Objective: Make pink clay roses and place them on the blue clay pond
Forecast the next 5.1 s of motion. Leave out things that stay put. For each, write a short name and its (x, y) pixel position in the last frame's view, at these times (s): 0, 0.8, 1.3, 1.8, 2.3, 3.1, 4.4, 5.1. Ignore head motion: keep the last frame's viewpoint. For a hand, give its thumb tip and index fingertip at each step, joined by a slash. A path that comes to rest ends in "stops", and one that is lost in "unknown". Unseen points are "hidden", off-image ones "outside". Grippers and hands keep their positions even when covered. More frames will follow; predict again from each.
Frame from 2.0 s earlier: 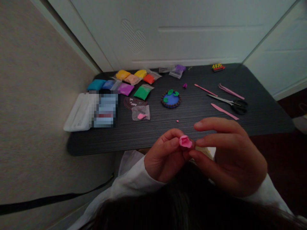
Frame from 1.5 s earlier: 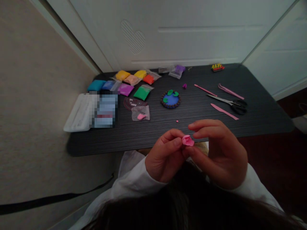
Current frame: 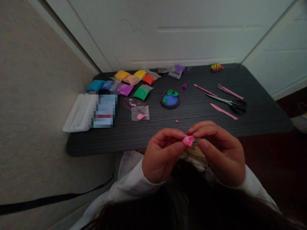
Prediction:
pink clay rose: (189, 141) (191, 157) (159, 121) (151, 114) (153, 115) stops
small pink clay piece: (177, 121) (177, 121) (177, 121) hidden hidden hidden (187, 117) (187, 118)
left hand: (186, 145)/(182, 138) (187, 165)/(195, 151) (155, 122)/(155, 120) (149, 119)/(149, 116) stops
right hand: (200, 144)/(195, 140) (202, 160)/(197, 152) (183, 126)/(179, 120) (187, 119)/(187, 118) (190, 130)/(188, 119) (187, 133)/(187, 117) (191, 121)/(187, 115) (190, 119)/(186, 115)

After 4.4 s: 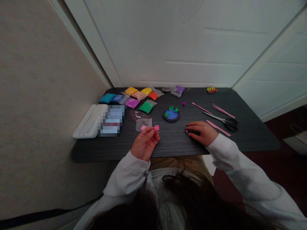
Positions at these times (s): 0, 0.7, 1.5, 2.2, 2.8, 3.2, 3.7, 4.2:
right hand: (190, 135)/(186, 129) (188, 133)/(185, 129) (186, 143)/(187, 131) (187, 142)/(186, 131) (189, 139)/(187, 130) (192, 135)/(190, 129) (192, 137)/(189, 135) (194, 143)/(189, 135)

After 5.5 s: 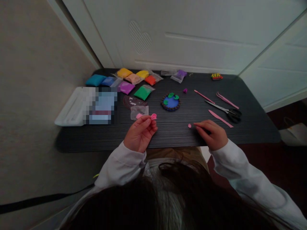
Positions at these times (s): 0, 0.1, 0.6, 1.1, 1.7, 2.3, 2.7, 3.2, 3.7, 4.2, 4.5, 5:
pink clay rose: (153, 116) (154, 117) (154, 117) (163, 124) (178, 146) (178, 137) (177, 135) (178, 136) (180, 138) (169, 128) (171, 128) (173, 131)
small pink clay piece: (189, 126) (189, 126) (190, 126) (190, 123) (180, 133) (182, 132) hidden hidden hidden hidden hidden hidden
left hand: (151, 121)/(149, 117) (151, 121)/(149, 118) (151, 121)/(151, 118) (160, 128)/(159, 123) (174, 148)/(175, 145) (172, 139)/(169, 141) (171, 138)/(174, 135) (173, 139)/(174, 137) (174, 142)/(175, 135) (167, 132)/(172, 130) (169, 132)/(173, 130) (171, 135)/(171, 130)
right hand: (198, 129)/(193, 123) (196, 127)/(193, 122) (190, 126)/(189, 125) (191, 124)/(190, 123) (184, 138)/(187, 123) (190, 135)/(184, 125) (183, 139)/(178, 127) (181, 139)/(179, 132) (182, 143)/(180, 135) (182, 138)/(177, 130) (179, 135)/(176, 131) (178, 137)/(176, 133)

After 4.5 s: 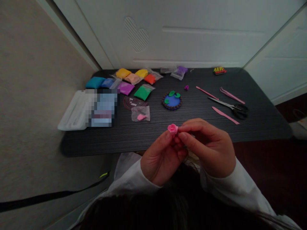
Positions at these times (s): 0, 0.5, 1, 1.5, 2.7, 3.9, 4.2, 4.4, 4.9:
pink clay rose: (173, 129) (175, 133) (175, 141) (187, 156) (176, 137) (172, 129) stops
left hand: (171, 133)/(175, 131) (173, 136)/(173, 131) (174, 148)/(175, 141) (178, 162)/(184, 152) (174, 146)/(176, 140) (170, 134)/(173, 130) stops
right hand: (182, 137)/(179, 133) (181, 139)/(179, 135) (181, 148)/(179, 142) (186, 157)/(183, 155) (180, 147)/(180, 144) (179, 150)/(174, 137) (180, 151)/(174, 139) (181, 150)/(174, 136) (182, 146)/(179, 139)

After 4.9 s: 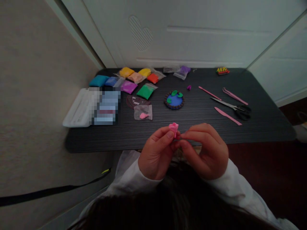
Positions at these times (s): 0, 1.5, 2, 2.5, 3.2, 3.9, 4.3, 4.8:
pink clay rose: (174, 128) (176, 121) (176, 121) (176, 121) (176, 121) (181, 122) (183, 124) (170, 103)
clear bag of pink clay: (143, 113) (161, 117) (170, 140) (167, 143) (142, 113) (143, 108) stops
left hand: (174, 132)/(174, 130) (150, 130)/(158, 121) (162, 151)/(174, 145) (162, 156)/(172, 151) (147, 121)/(145, 113) (181, 125)/(178, 121) (184, 126)/(184, 123) (169, 106)/(170, 101)
right hand: (185, 145)/(182, 138) (185, 124)/(179, 120) (178, 153)/(170, 142) (174, 153)/(169, 151) (200, 117)/(198, 116) (202, 118)/(200, 117) stops

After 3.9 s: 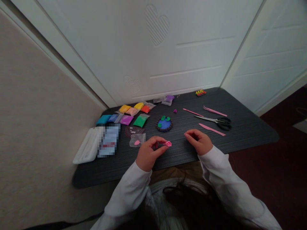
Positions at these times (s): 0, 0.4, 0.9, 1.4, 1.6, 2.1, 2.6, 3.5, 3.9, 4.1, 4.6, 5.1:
pink clay rose: (168, 144) (167, 146) (157, 129) (161, 120) (161, 120) (159, 115) (163, 139) (159, 154) (158, 158) (157, 148) (157, 137) (157, 137)
small pink clay piece: hidden (185, 134) (185, 136) (186, 135) (185, 135) hidden hidden hidden hidden hidden hidden (177, 142)
left hand: (168, 147)/(167, 143) (167, 148)/(168, 145) (156, 132)/(157, 128) (160, 122)/(161, 120) (161, 121)/(162, 120) (158, 118)/(159, 115) (164, 143)/(161, 140) (155, 155)/(156, 155) (153, 160)/(155, 157) (155, 152)/(155, 148) (154, 141)/(155, 139) (153, 141)/(155, 139)
right hand: (186, 136)/(186, 136) (186, 136)/(186, 136) (186, 137)/(185, 136) (186, 136)/(185, 136) (186, 137)/(185, 136) (187, 135)/(186, 135) (189, 133)/(188, 129) (186, 137)/(186, 136) (180, 141)/(180, 140) (178, 144)/(177, 143) (181, 159)/(175, 146) (183, 148)/(178, 138)

